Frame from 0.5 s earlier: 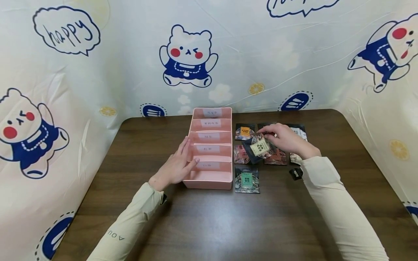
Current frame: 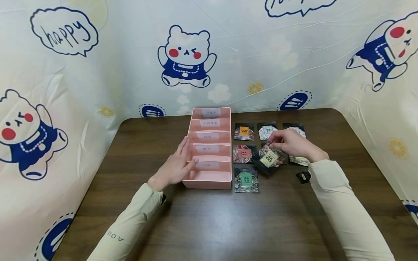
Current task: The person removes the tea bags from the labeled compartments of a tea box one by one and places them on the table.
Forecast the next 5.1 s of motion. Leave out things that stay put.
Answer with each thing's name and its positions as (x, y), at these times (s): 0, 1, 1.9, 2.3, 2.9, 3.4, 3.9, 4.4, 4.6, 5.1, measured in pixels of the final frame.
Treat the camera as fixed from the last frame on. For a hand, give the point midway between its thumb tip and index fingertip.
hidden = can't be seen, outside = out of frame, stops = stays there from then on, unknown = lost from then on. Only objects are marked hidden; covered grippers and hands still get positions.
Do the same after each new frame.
dark tea bag with pale yellow label: (269, 159) (279, 178) (276, 182) (276, 182) stops
right hand: (264, 146) (264, 165) (263, 167) (260, 164) (228, 130) (213, 122) (207, 121) (207, 121) (207, 121) (210, 121)

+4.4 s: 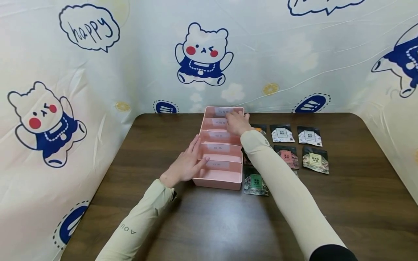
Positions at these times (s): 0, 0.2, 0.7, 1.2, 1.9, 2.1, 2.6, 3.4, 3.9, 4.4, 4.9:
dark tea bag with orange label: hidden hidden (222, 117) (226, 115) (234, 109) (237, 109) (248, 117) (265, 134) (278, 145) (292, 156) (310, 168)
right hand: (220, 120) (220, 120) (223, 120) (227, 115) (237, 105) (239, 106) (250, 112) (268, 125) (280, 135) (296, 148) (312, 159)

